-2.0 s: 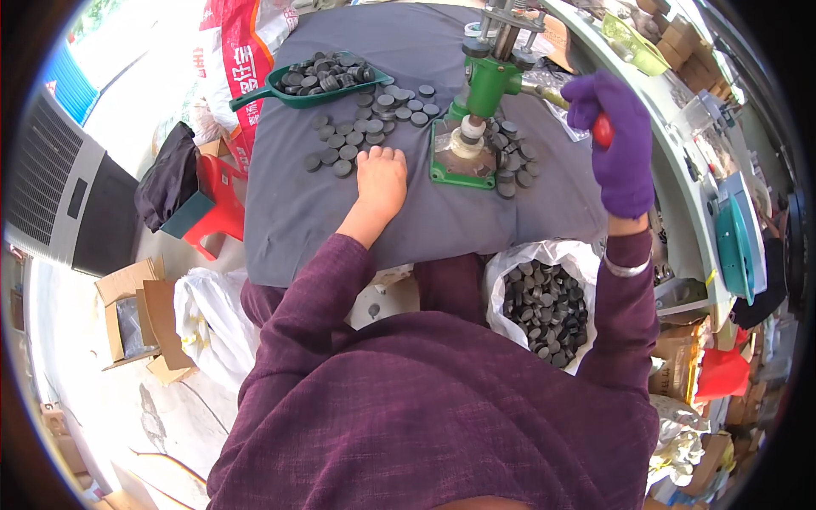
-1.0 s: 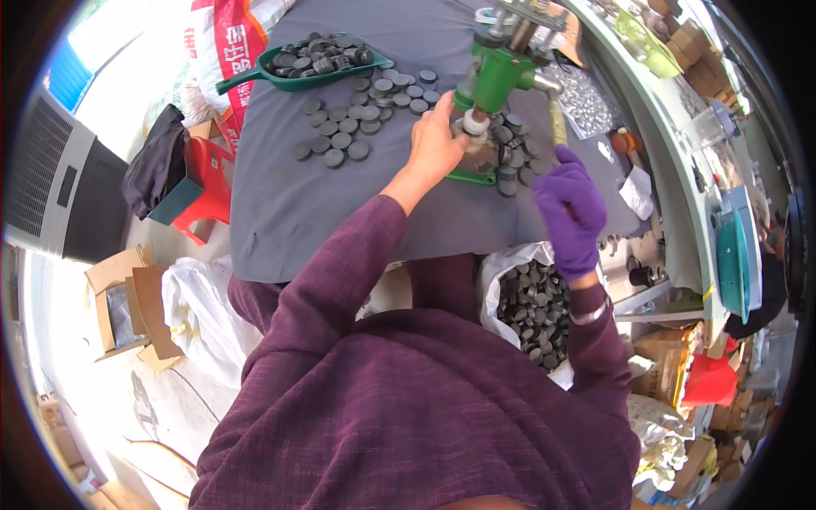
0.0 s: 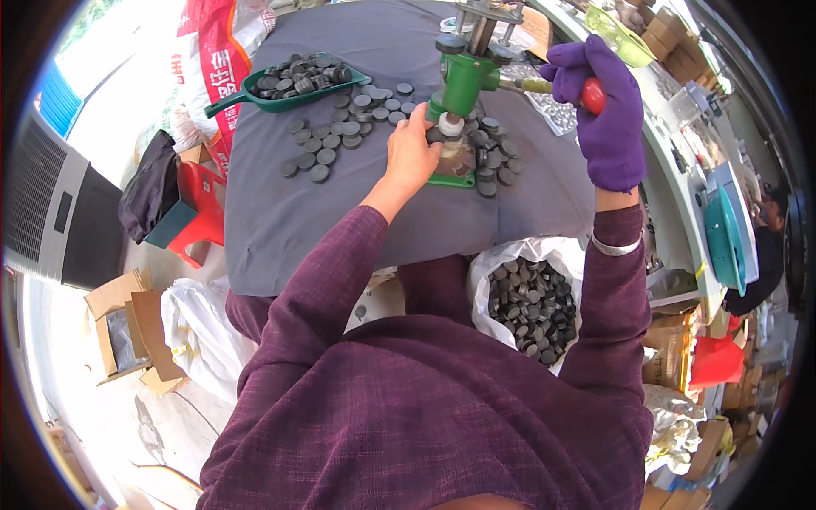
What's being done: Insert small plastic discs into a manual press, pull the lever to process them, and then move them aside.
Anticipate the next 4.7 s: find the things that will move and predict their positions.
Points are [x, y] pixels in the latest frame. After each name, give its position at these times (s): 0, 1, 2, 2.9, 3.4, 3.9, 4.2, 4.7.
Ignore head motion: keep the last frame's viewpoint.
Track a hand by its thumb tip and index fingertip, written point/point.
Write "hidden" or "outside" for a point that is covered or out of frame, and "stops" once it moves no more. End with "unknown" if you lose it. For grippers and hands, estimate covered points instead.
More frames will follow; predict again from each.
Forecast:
press lever with red knob: [546, 87] [538, 103] [541, 90] [539, 93] [541, 83] [529, 123] [526, 110] [540, 86]
dark plastic disc: [319, 173] hidden [442, 139] hidden hidden hidden hidden hidden
dark plastic disc: hidden [329, 156] [329, 156] [395, 143] [435, 137] [436, 140] hidden hidden
dark plastic disc: [306, 161] [306, 161] [306, 161] [306, 161] [306, 161] [306, 161] [342, 156] [409, 151]
left hand: [437, 147]/[423, 106] [361, 198]/[360, 172] [452, 149]/[427, 106] [359, 192]/[360, 171] [443, 150]/[424, 109] [439, 151]/[426, 116] [336, 165]/[319, 143] [413, 163]/[405, 127]
right hand: [601, 50]/[558, 51] [576, 104]/[554, 100] [594, 80]/[561, 90] [583, 70]/[554, 80] [602, 52]/[563, 63] [528, 177]/[520, 177] [547, 150]/[530, 150] [596, 52]/[559, 56]

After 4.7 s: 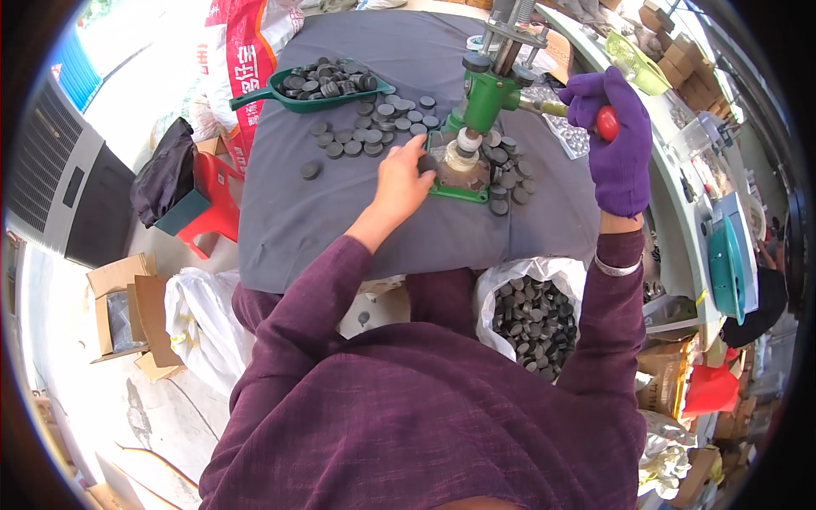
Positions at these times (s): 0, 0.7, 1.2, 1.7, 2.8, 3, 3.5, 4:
press lever with red knob: [558, 110] [543, 144] [551, 118] [557, 112] [542, 134] [548, 118] [555, 108] [541, 142]
dark plastic disc: [427, 163] [443, 154] hidden hidden hidden hidden hidden hidden
dark plastic disc: [310, 170] [310, 170] [328, 165] [458, 148] hidden hidden hidden hidden
left hand: [428, 175]/[424, 139] [446, 159]/[434, 123] [343, 182]/[343, 159] [460, 158]/[445, 108] [370, 154]/[362, 131] [366, 180]/[364, 163] [453, 164]/[437, 123] [411, 145]/[407, 116]
right hand: [613, 80]/[579, 82] [533, 204]/[529, 206] [594, 120]/[566, 120] [599, 104]/[582, 90] [544, 183]/[535, 180] [595, 120]/[564, 121] [618, 81]/[575, 90] [531, 196]/[527, 195]

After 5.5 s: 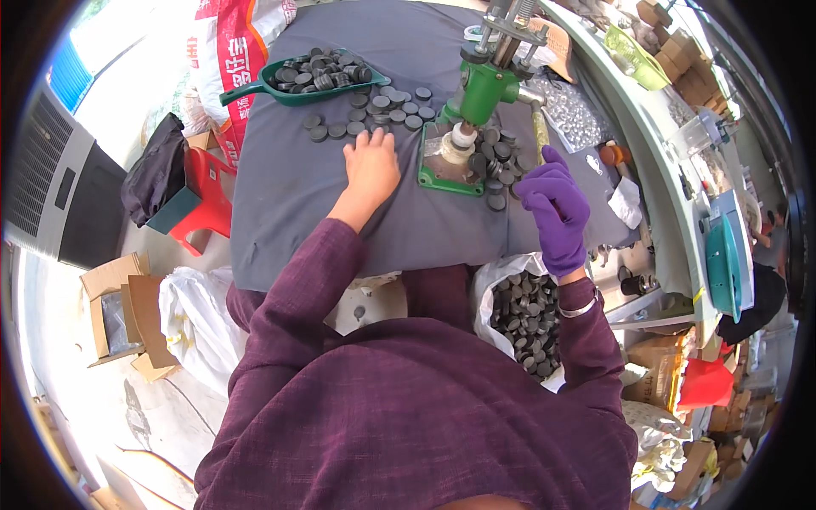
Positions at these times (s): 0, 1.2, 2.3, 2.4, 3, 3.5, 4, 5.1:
press lever with red knob: [542, 133] [542, 131] [554, 112] [557, 111] [544, 116] [545, 115] [576, 119] [557, 114]
dark plastic disc: hidden hidden [384, 146] [391, 145] [448, 141] hidden hidden hidden
left hand: [390, 154]/[389, 132] [442, 145]/[433, 112] [391, 159]/[379, 139] [402, 159]/[390, 139] [463, 154]/[449, 130] [361, 157]/[354, 144] [366, 159]/[359, 133] [429, 144]/[425, 128]
right hand: [531, 192]/[527, 192] [550, 181]/[537, 179] [587, 121]/[562, 131] [595, 114]/[567, 123] [572, 158]/[551, 166] [572, 139]/[552, 141] [601, 106]/[570, 111] [589, 135]/[560, 136]

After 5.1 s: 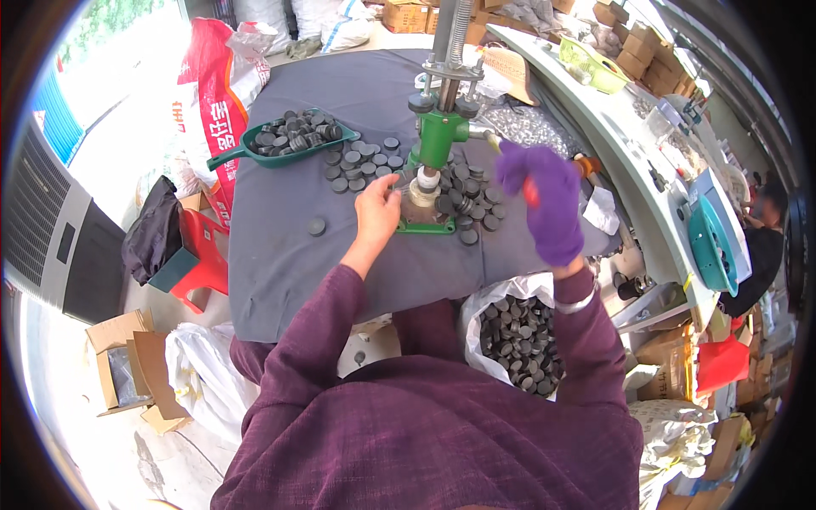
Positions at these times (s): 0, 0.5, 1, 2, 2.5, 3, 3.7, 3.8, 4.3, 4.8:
press lever with red knob: [498, 144] [510, 85] stops
bunch of dark plastic discs: [473, 201] [473, 201] [475, 187] [481, 190] [459, 203] [482, 221] [493, 196] [483, 193] [494, 198] [493, 203]
left hand: [397, 191]/[392, 176] [403, 137]/[410, 153] [423, 141]/[437, 154] [440, 238]/[440, 223] [457, 260]/[461, 235] [459, 257]/[462, 231] [504, 247]/[497, 205] [493, 242]/[483, 199] [493, 238]/[480, 191] [497, 225]/[478, 189]
right hand: [529, 157]/[504, 164] [479, 169]/[493, 144] [427, 217]/[435, 194] [454, 196]/[459, 181] [425, 155]/[427, 151] [463, 189]/[458, 180] [504, 206]/[506, 190] [495, 204]/[498, 187] [495, 201]/[498, 186] [499, 201]/[488, 192]

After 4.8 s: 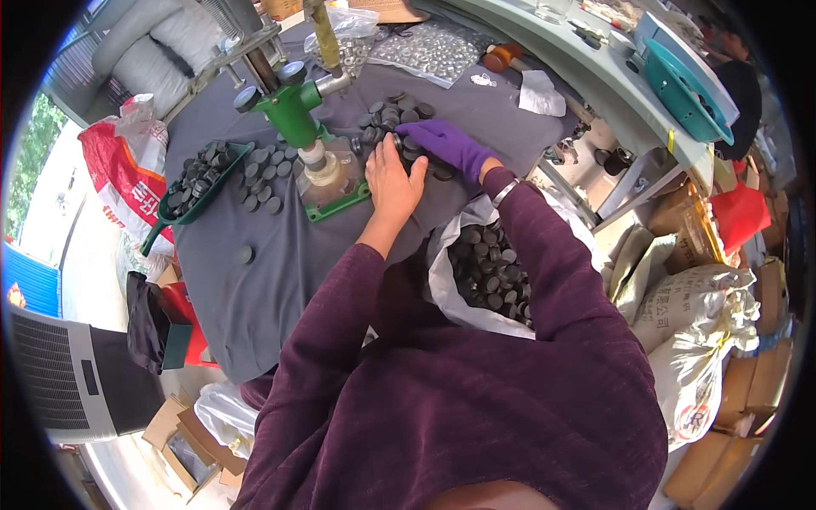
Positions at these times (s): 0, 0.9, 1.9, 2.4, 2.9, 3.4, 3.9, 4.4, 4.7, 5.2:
bunch of dark plastic discs: [405, 140] [485, 256] hidden hidden hidden hidden hidden hidden hidden hidden
bunch of dark plastic discs: hidden [387, 122] [399, 128] [402, 136] [403, 137] [416, 148] [498, 215] hidden hidden hidden
left hand: [422, 161]/[386, 134] [410, 197]/[400, 176] [402, 204]/[395, 181] [404, 200]/[390, 168] [409, 148]/[381, 126] [406, 144]/[383, 130] [499, 225]/[488, 196] [405, 219]/[391, 195] [409, 220]/[396, 197] [386, 216]/[381, 195]
right hand: [411, 136]/[400, 131] [431, 143]/[425, 134] [353, 142]/[353, 131] [391, 99]/[388, 89] [395, 120]/[389, 114] [405, 128]/[395, 124] [493, 197]/[483, 183] [396, 126]/[392, 114] [414, 159]/[407, 148] [451, 199]/[448, 187]

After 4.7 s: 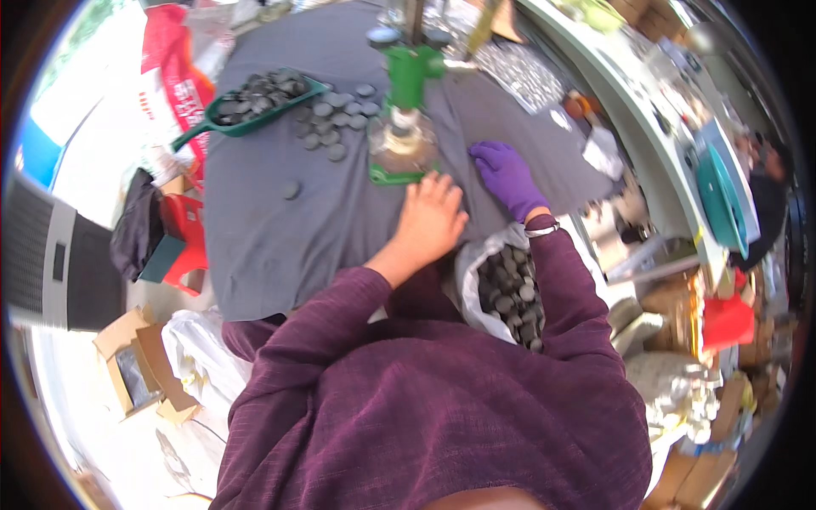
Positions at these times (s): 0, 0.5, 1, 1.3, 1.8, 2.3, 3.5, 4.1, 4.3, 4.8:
green plastic scoop of discs: [258, 101] [258, 101] [259, 98] [261, 100] [256, 118] [264, 113] [257, 107] stops
handful of dark plastic discs: hidden hidden hidden hidden hidden [275, 117] [295, 150] [296, 158] [296, 158] hidden
left hand: [460, 217]/[456, 192] [447, 205]/[450, 185] [265, 126]/[250, 95] [259, 128]/[248, 97] [221, 146]/[215, 111] [234, 115]/[228, 93] [335, 157]/[325, 140] [287, 117]/[268, 97] [345, 98]/[334, 75] [358, 109]/[354, 92]
right hand: [480, 163]/[476, 151] [510, 213]/[509, 201] [445, 155]/[453, 141] [446, 157]/[453, 145] [444, 156]/[451, 144] [444, 156]/[450, 146] [444, 154]/[451, 145] [442, 155]/[448, 147] [453, 159]/[456, 151] [437, 163]/[444, 153]

